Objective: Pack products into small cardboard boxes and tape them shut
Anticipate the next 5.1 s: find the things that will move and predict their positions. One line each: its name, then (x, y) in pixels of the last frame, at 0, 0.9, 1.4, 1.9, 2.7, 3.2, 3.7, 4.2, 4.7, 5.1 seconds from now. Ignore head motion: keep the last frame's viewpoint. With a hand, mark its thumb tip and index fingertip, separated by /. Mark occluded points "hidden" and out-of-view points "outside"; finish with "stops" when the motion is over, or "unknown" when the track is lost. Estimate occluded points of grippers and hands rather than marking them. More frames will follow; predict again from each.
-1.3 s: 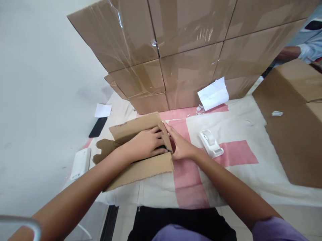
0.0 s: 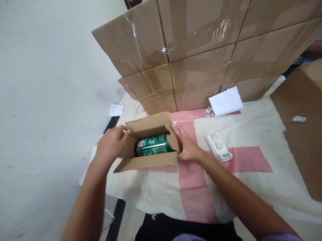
small cardboard box with tape marks: (147, 144) (158, 141) (157, 138) (159, 139) (159, 139) (151, 143) stops
left hand: (128, 131)/(128, 134) (136, 130)/(142, 134) (133, 129)/(142, 133) (142, 137)/(142, 136) (159, 141)/(158, 136) (232, 157)/(220, 129) (233, 158)/(219, 129) (233, 156)/(219, 129) (231, 156)/(218, 129) (228, 155)/(218, 131)
right hand: (170, 156)/(172, 123) (186, 138)/(179, 131) (177, 139)/(180, 115) (180, 137)/(181, 114) (232, 144)/(226, 152) (222, 144)/(224, 147) (228, 155)/(238, 168) (224, 156)/(242, 171) (225, 156)/(241, 169) (228, 155)/(244, 169)

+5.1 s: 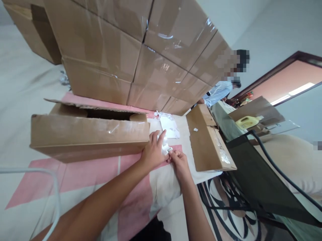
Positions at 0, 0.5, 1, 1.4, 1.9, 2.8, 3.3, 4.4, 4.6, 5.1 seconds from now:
small cardboard box with tape marks: (91, 133) (91, 133) (91, 133) (91, 133) (91, 133) (91, 133) (91, 133) (108, 125) (109, 127) (110, 129)
strip of clear tape: hidden hidden hidden hidden hidden (176, 157) (178, 159) (128, 122) (132, 121) (133, 122)
left hand: (167, 152)/(165, 131) (167, 151)/(165, 131) (167, 152)/(166, 133) (167, 150)/(164, 132) (168, 151)/(165, 132) (168, 153)/(167, 133) (175, 157)/(173, 159) (132, 125)/(133, 109) (131, 121)/(133, 115) (130, 117)/(130, 113)
right hand: (170, 151)/(176, 161) (172, 150)/(176, 161) (170, 155)/(173, 163) (174, 150)/(179, 158) (168, 153)/(171, 165) (180, 159)/(182, 166) (175, 158)/(177, 162) (144, 127)/(143, 114) (145, 128)/(144, 115) (173, 123)/(171, 119)

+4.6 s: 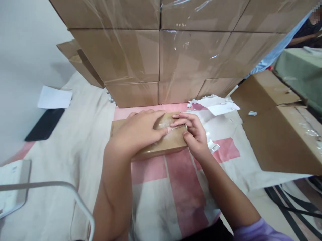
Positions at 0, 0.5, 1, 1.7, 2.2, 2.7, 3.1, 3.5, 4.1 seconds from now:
white sticker sheet: (217, 105) (212, 117) (212, 117) (216, 118) stops
small white sticker: hidden hidden hidden hidden hidden (224, 112) (199, 137) (188, 140) (185, 144)
left hand: (168, 126)/(167, 117) (166, 122)/(164, 115) (166, 119)/(164, 114) (167, 119)/(164, 116) (167, 119)/(164, 114) (168, 118)/(164, 113) (162, 120)/(158, 114) (164, 121)/(159, 115) (166, 126)/(161, 118)
right hand: (184, 131)/(180, 117) (215, 113)/(211, 109) (220, 119)/(213, 118) (226, 123)/(220, 118) (224, 118)/(218, 119) (225, 112)/(226, 112) (201, 136)/(198, 135) (188, 140)/(188, 122) (184, 145)/(185, 128)

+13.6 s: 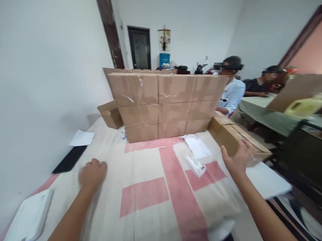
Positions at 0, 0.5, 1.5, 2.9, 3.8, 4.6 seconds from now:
small cardboard box with notched flaps: (112, 114) (112, 114) (111, 115) (87, 121) (85, 121) (125, 164)
purple tissue pack: hidden hidden hidden (117, 108) (107, 127) (157, 177)
left hand: (103, 161)/(98, 162) (106, 149)/(107, 153) (113, 127)/(93, 122) (98, 132)/(71, 134) (99, 131)/(71, 133) (132, 192)/(94, 189)
right hand: (219, 145)/(233, 138) (101, 137)/(100, 135) (112, 125)/(111, 129) (108, 110)/(109, 111) (105, 120)/(112, 116) (161, 178)/(162, 158)

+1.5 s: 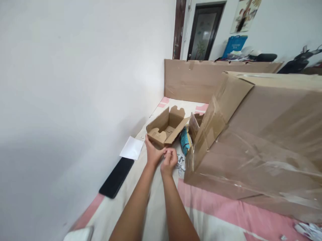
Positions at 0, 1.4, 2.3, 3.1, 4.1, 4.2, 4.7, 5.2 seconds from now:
small cardboard box with notched flaps: (167, 127) (142, 132) (140, 132) outside hidden hidden hidden hidden
purple tissue pack: hidden (173, 115) (160, 144) outside hidden hidden hidden hidden
left hand: (166, 144)/(146, 132) (149, 148)/(124, 146) (151, 148)/(124, 144) outside unknown
right hand: (169, 149)/(165, 153) (163, 116)/(163, 117) (162, 137)/(168, 129) outside unknown

